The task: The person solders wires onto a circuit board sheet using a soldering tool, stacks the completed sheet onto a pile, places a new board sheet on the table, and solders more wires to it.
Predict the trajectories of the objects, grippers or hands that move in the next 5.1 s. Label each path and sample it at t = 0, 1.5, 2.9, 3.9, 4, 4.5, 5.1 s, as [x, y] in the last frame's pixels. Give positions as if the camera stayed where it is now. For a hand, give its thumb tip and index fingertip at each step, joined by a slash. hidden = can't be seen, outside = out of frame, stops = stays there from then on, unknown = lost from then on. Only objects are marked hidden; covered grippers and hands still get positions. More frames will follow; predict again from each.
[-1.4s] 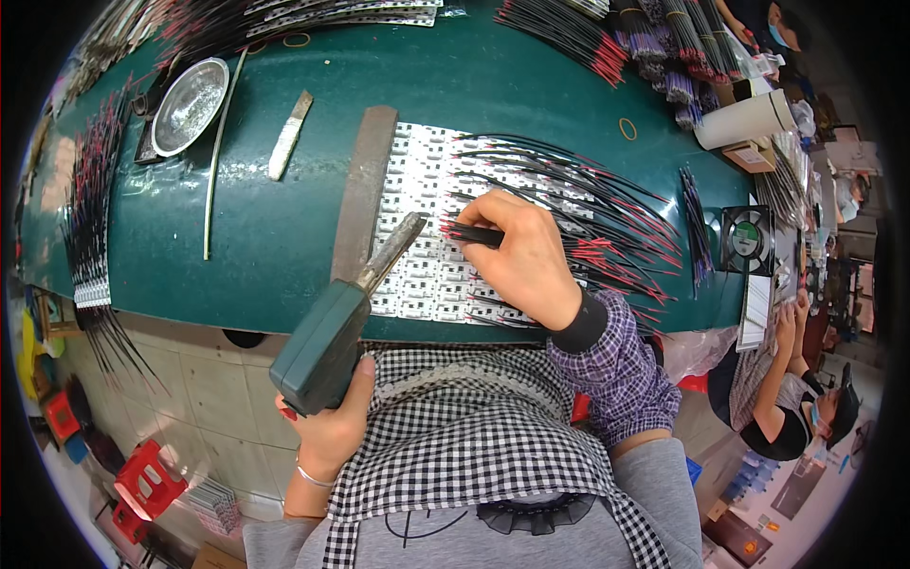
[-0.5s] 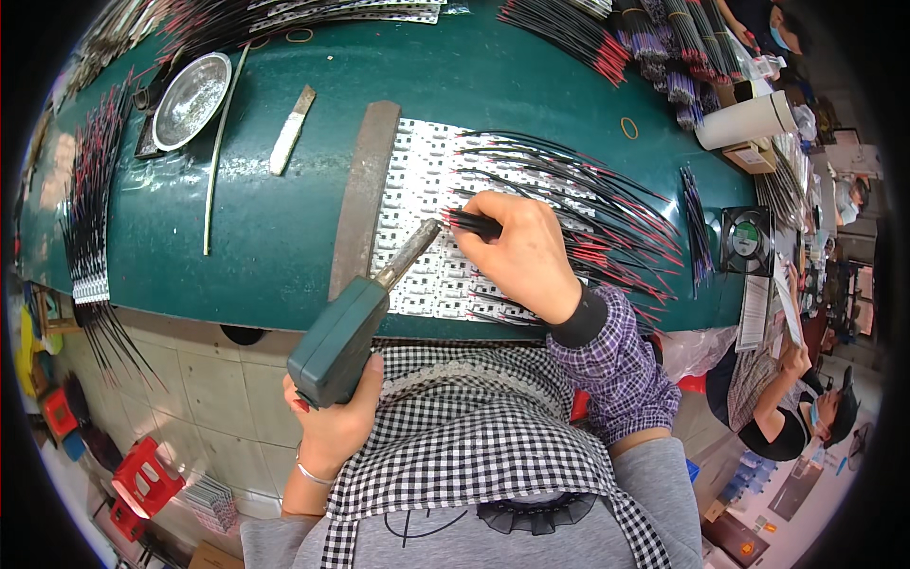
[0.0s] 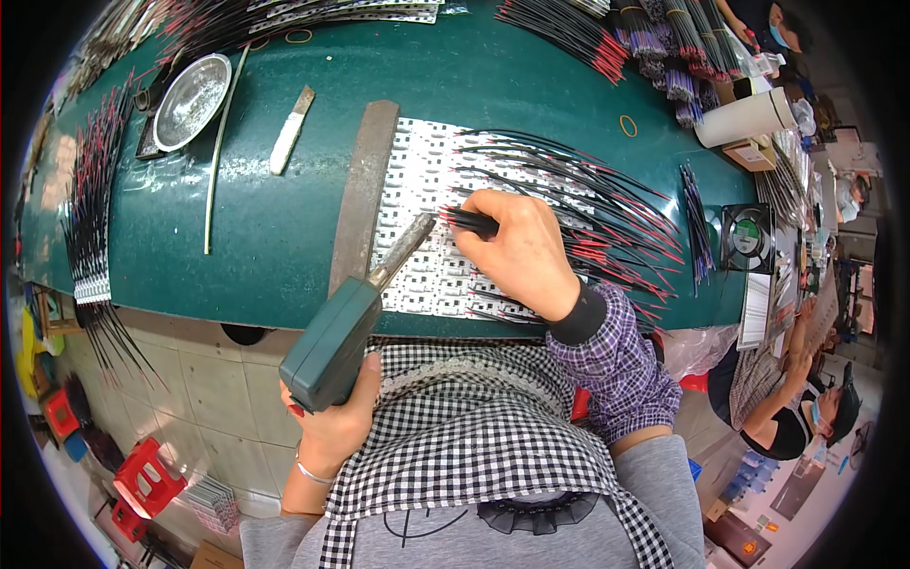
dark green soldering gun: [338, 331] [319, 344] [348, 344] [348, 349] [336, 354] [316, 359] [314, 360]
small bunch of black wires with red tips: [475, 222] [490, 241] [473, 241] [475, 231] [474, 232] [503, 242] [468, 234]
left hand: [373, 361]/[359, 349] [357, 371]/[334, 343] [375, 374]/[364, 366] [375, 377]/[365, 372] [371, 382]/[359, 375] [353, 382]/[332, 357] [351, 382]/[331, 356]
right hand: [467, 230]/[473, 225] [478, 246]/[480, 232] [466, 249]/[475, 249] [464, 243]/[467, 233] [463, 242]/[466, 233] [485, 246]/[487, 230] [455, 244]/[467, 232]

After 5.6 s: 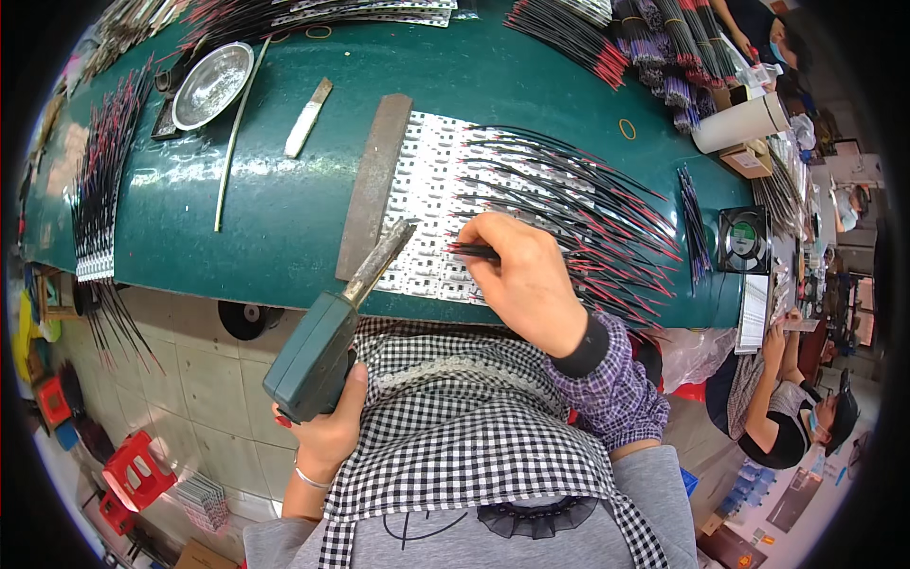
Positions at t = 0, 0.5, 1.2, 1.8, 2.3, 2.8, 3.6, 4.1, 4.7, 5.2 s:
dark green soldering gun: [320, 344] [344, 344] [339, 355] [349, 353] [349, 351] [321, 366] [333, 362] [335, 362] [357, 361] [347, 366]
left hand: [353, 370]/[334, 343] [373, 371]/[360, 361] [373, 378]/[361, 370] [375, 378]/[362, 368] [374, 378]/[363, 370] [360, 390]/[342, 367] [365, 389]/[345, 361] [368, 390]/[350, 366] [383, 386]/[370, 378] [377, 386]/[367, 378]
right hand: [473, 257]/[472, 243] [468, 252]/[467, 243] [465, 253]/[467, 244] [460, 248]/[471, 244] [460, 247]/[471, 245] [464, 247]/[473, 245] [468, 268]/[472, 260] stops

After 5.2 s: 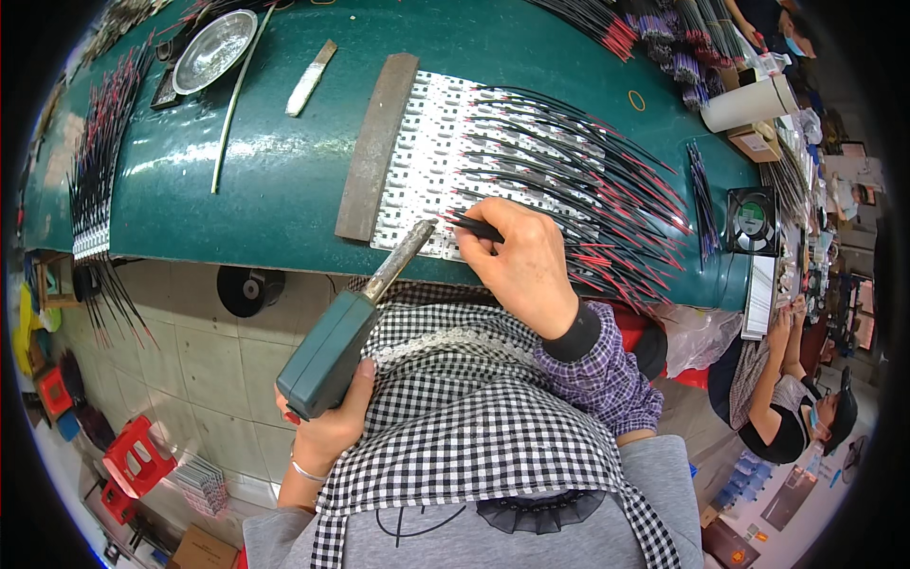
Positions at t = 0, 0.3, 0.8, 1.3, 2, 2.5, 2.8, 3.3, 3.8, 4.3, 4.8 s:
dark green soldering gun: [336, 341] [345, 340] [321, 347] [306, 346] [343, 345] [344, 344] [338, 350] [348, 348] [303, 356] [309, 358] [318, 351]
small bunch of black wires with red tips: [479, 228] [480, 222] [480, 221] [506, 237] [485, 241] [487, 238] [485, 232] [487, 227] [494, 231] [458, 224] [456, 226]
left hand: [367, 363]/[357, 354] [372, 364]/[360, 353] [363, 372]/[351, 357] [346, 367]/[322, 337] [372, 371]/[355, 353] [374, 369]/[358, 358] [370, 374]/[356, 359] [371, 373]/[358, 359] [343, 377]/[318, 351] [341, 378]/[319, 352] [353, 374]/[332, 350]
right hand: [470, 235]/[475, 227] [468, 229]/[477, 227] [467, 230]/[478, 220] [492, 244]/[488, 226] [471, 246]/[480, 240] [473, 244]/[481, 239] [474, 240]/[483, 235] [475, 237]/[481, 234] [479, 236]/[483, 231] [440, 229]/[441, 218] [438, 232]/[443, 226]

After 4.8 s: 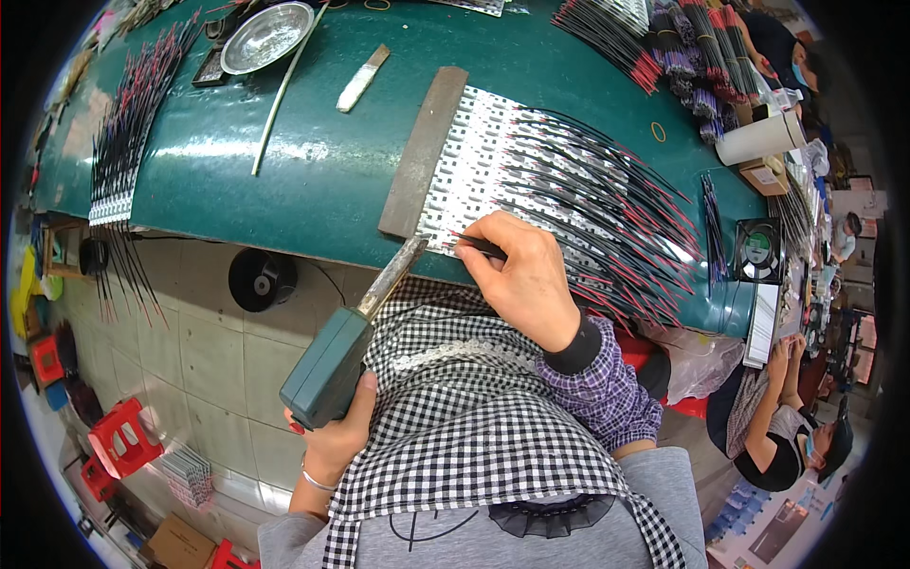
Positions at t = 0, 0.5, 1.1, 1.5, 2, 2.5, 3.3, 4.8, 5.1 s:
dark green soldering gun: [334, 356] [348, 348] [338, 354] [349, 350] [326, 352] [331, 345] [349, 341] [327, 358] [322, 355]
small bunch of black wires with red tips: [483, 246] [484, 243] [484, 240] [484, 236] [490, 238] [494, 235] [492, 232] [492, 228] [510, 206]
left hand: [367, 381]/[349, 356] [376, 372]/[360, 358] [371, 374]/[354, 361] [376, 372]/[362, 361] [358, 376]/[335, 345] [361, 370]/[345, 338] [378, 367]/[364, 342] [366, 375]/[346, 349] [362, 370]/[341, 338]
right hand: [466, 250]/[471, 245] [470, 246]/[472, 244] [471, 243]/[473, 237] [471, 242]/[471, 234] [478, 242]/[475, 235] [481, 237]/[479, 223] [478, 233]/[481, 229] [480, 231]/[486, 231] [494, 211]/[494, 203]

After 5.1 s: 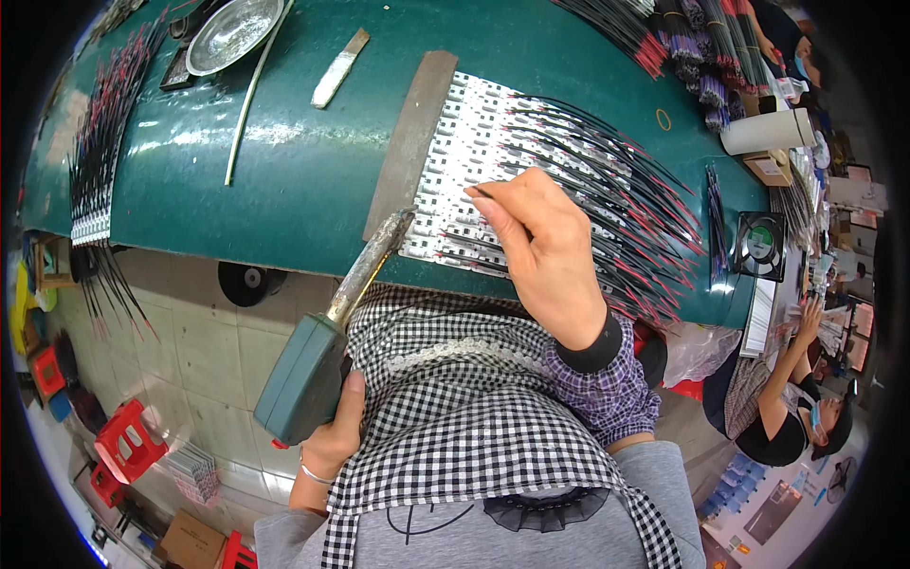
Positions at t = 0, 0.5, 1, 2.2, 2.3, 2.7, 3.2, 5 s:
dark green soldering gun: [309, 366] [329, 348] [345, 336] [326, 351] [316, 348] [327, 333] [347, 326] hidden
small bunch of black wires with red tips: [498, 206] [489, 223] [483, 224] [484, 220] [487, 220] [479, 224] [471, 221] hidden
left hand: [350, 377]/[326, 347] [367, 373]/[349, 340] [374, 362]/[360, 343] [364, 367]/[349, 348] [357, 365]/[336, 341] [362, 354]/[348, 341] [374, 355]/[358, 335] [45, 265]/[34, 290]
right hand: [480, 212]/[481, 202] [473, 220]/[476, 216] [471, 221]/[473, 221] [469, 216]/[473, 218] [472, 218]/[476, 220] [463, 222]/[469, 221] [458, 222]/[466, 222] [560, 5]/[563, 3]

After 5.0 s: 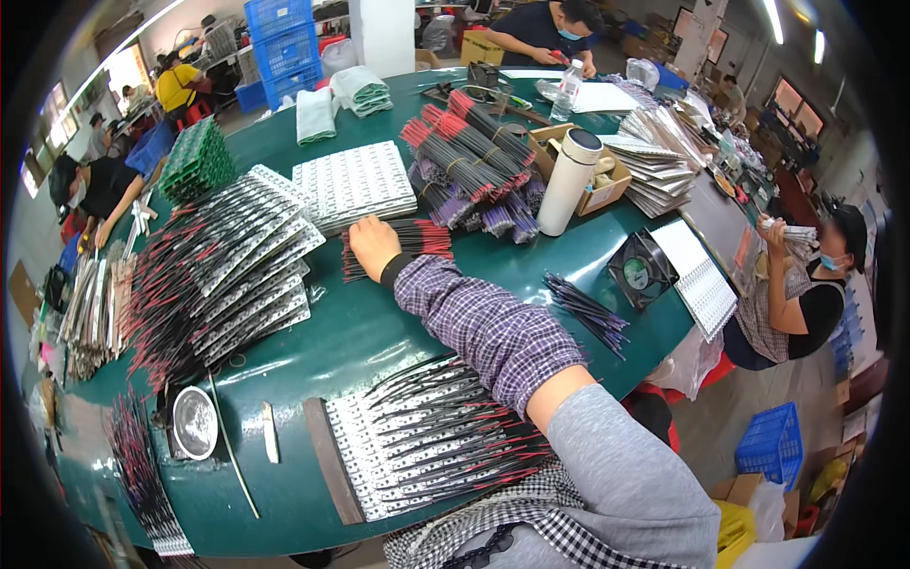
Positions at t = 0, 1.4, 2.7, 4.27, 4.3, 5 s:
dark green soldering gun: hidden [226, 524] [237, 555] [240, 568] [239, 565] [236, 534]
flat brown metal bar: [331, 462] [331, 462] [331, 462] [318, 472] stops
small bunch of black wires with red tips: hidden [328, 214] [388, 329] [331, 428] [332, 426] [373, 324]
left hand: outside [269, 538]/[253, 539] [278, 548]/[256, 546] [269, 561]/[257, 556] [268, 558]/[257, 553] [278, 535]/[255, 528]
right hand: [358, 241]/[359, 236] [330, 231]/[323, 216] [365, 353]/[356, 347] [338, 472]/[317, 463] [335, 473]/[316, 463] [367, 365]/[366, 356]

